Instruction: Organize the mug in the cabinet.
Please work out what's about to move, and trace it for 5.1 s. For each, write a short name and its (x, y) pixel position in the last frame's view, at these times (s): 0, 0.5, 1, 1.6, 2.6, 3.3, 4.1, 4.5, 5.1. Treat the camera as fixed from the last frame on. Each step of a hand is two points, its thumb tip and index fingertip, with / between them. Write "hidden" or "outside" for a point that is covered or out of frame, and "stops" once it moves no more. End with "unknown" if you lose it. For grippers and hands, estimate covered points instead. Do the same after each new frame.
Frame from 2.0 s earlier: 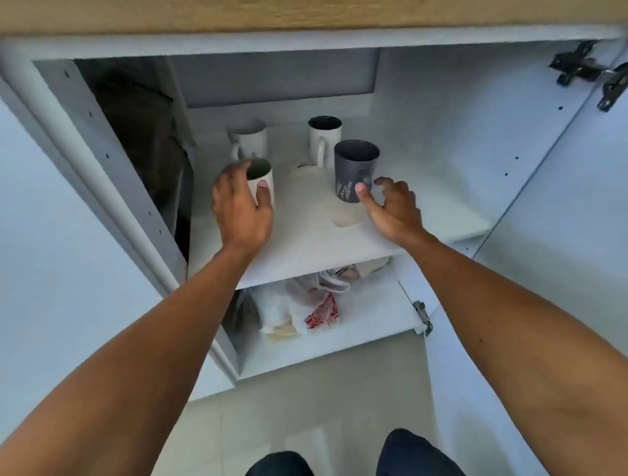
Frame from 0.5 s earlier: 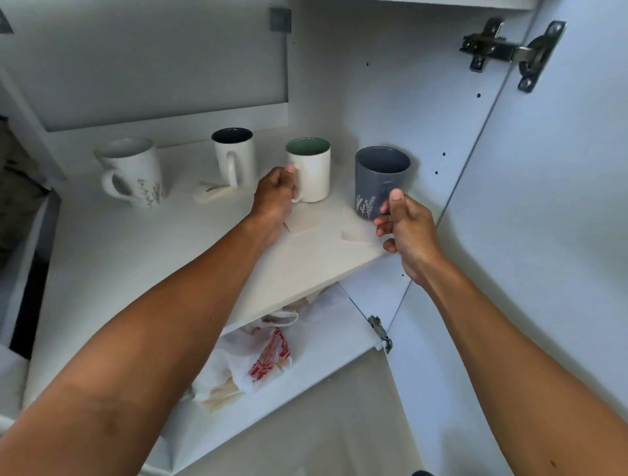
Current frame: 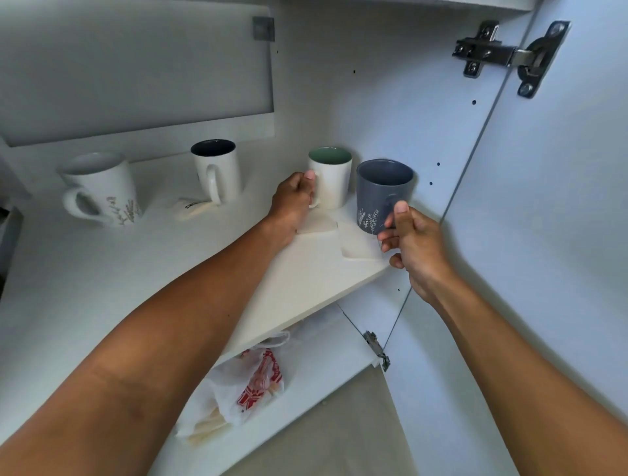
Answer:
white mug with black interior: (216, 171) (216, 171) (216, 171) (216, 171) (213, 170) (283, 160) (298, 158) (307, 154) (310, 158)
white mug with plant print: (102, 189) (102, 189) (102, 189) (102, 189) (109, 190) (226, 159) (273, 149) (280, 144) (286, 142)
left hand: (309, 171)/(310, 193) (317, 167)/(324, 184) (275, 195)/(270, 190) (162, 222)/(120, 200) (80, 190)/(98, 206) (199, 153)/(209, 162) (251, 140)/(259, 150) (257, 135)/(264, 146) (246, 159)/(247, 147)
right hand: (400, 199)/(389, 226) (397, 196)/(378, 220) (357, 222)/(407, 205) (220, 227)/(255, 178) (225, 184)/(218, 195) (283, 175)/(272, 188) (293, 173)/(281, 175) (283, 170)/(291, 168) (275, 178)/(296, 178)

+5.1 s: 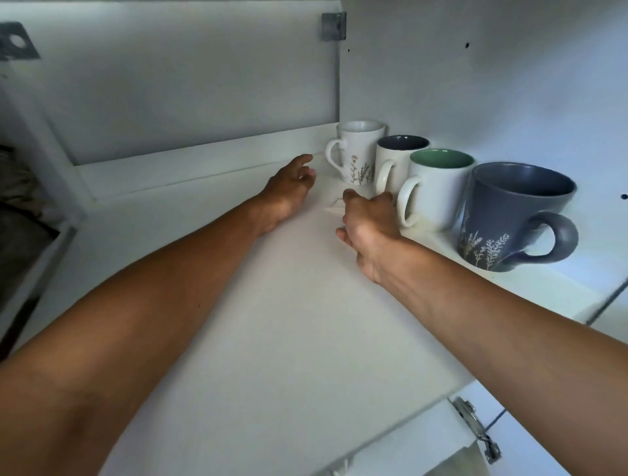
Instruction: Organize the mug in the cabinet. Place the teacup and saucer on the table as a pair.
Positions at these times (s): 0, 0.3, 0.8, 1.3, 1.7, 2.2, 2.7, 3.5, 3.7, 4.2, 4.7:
left hand: (312, 172)/(313, 158) (269, 194)/(251, 178) (208, 302)/(167, 235) unknown
right hand: (350, 193)/(374, 194) (307, 203)/(335, 191) (250, 344)/(309, 240) unknown

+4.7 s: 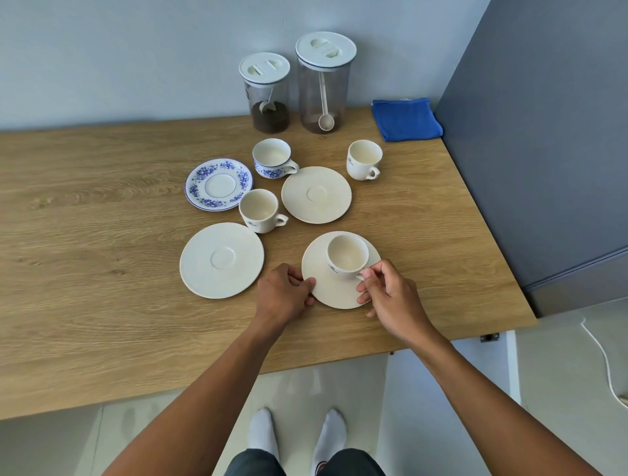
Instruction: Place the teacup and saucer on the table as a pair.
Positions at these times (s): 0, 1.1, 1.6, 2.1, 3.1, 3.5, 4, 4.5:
white teacup with logo: (259, 210) (262, 210) (260, 201) (224, 244) (221, 251) stops
blue floral teacup: (273, 158) (273, 158) (273, 158) (273, 158) (273, 158) (273, 158) (274, 159) (268, 143)
left hand: (312, 280)/(304, 281) (179, 258)/(172, 260) (187, 264)/(181, 267) (188, 263)/(181, 266) (171, 245)/(167, 254) (184, 193)/(179, 203) (188, 188)/(187, 195) (189, 189)/(190, 194)
right hand: (367, 271)/(366, 279) (275, 222)/(282, 225) (275, 209)/(278, 210) (243, 249)/(245, 251) (231, 252)/(247, 224) (271, 183)/(288, 168) (286, 161)/(291, 166) (280, 154)/(276, 158)

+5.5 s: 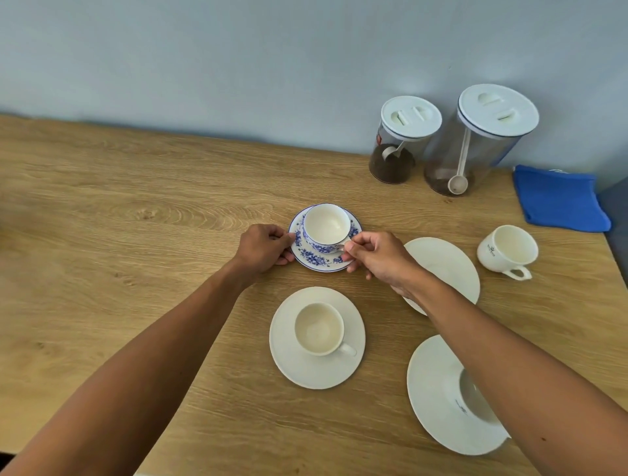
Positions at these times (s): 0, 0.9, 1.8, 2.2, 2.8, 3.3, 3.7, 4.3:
white teacup with logo: (507, 250) (507, 250) (508, 240) (458, 258) (451, 260) stops
left hand: (293, 236)/(292, 242) (414, 234)/(411, 202) (409, 255)/(396, 248) (411, 254)/(397, 249) (412, 255)/(400, 250) (443, 239)/(421, 207) (487, 337)/(462, 283) (435, 394)/(419, 347)
right hand: (347, 244)/(345, 252) (498, 270)/(523, 236) (529, 264)/(521, 270) (485, 278)/(482, 287) (472, 280)/(476, 282) (507, 304)/(522, 269) (547, 383)/(562, 340) (490, 416)/(513, 374)

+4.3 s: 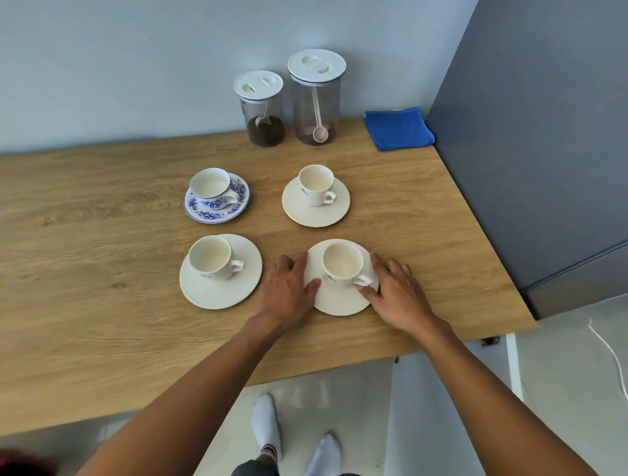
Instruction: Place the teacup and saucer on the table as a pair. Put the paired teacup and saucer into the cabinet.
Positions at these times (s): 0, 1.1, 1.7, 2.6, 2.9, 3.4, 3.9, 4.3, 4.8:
white teacup with logo: (342, 263) (332, 268) (316, 462) (331, 382) (334, 337) (332, 285) (330, 248) (334, 237) (334, 235)
plain white saucer: (341, 280) (328, 291) outside (328, 392) (333, 346) (332, 293) (329, 257) (333, 245) (333, 244)
left hand: (317, 280)/(303, 253) (302, 287)/(292, 256) outside/(273, 422) (313, 387)/(310, 365) (319, 347)/(316, 330) (322, 294)/(316, 279) (321, 257)/(314, 241) (325, 242)/(318, 227) (323, 242)/(315, 226)
right hand: (359, 282)/(374, 252) (351, 295)/(367, 249) outside/(361, 440) (343, 395)/(353, 373) (346, 350)/(353, 328) (341, 296)/(349, 278) (335, 259)/(347, 247) (340, 245)/(348, 250) (340, 245)/(352, 237)

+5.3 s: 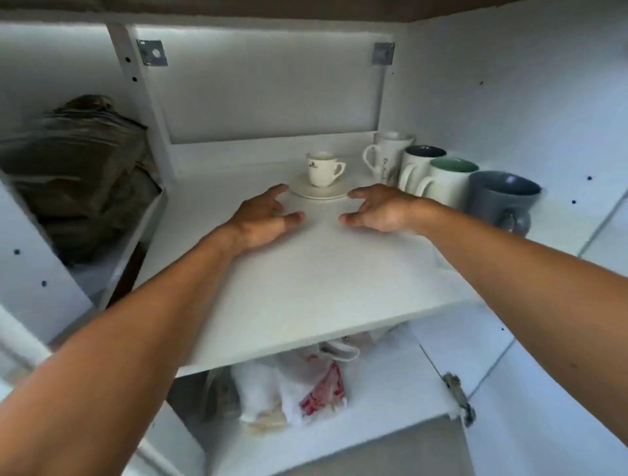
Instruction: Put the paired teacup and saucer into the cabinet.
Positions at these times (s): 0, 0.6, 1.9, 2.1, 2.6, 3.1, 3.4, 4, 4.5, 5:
white teacup with logo: outside outside outside outside outside outside outside hidden hidden (334, 288)
plain white saucer: outside outside outside outside outside outside outside hidden hidden (330, 342)
left hand: (305, 211)/(288, 185) (318, 365)/(291, 233) unknown
right hand: (337, 216)/(350, 192) (427, 370)/(442, 253) unknown

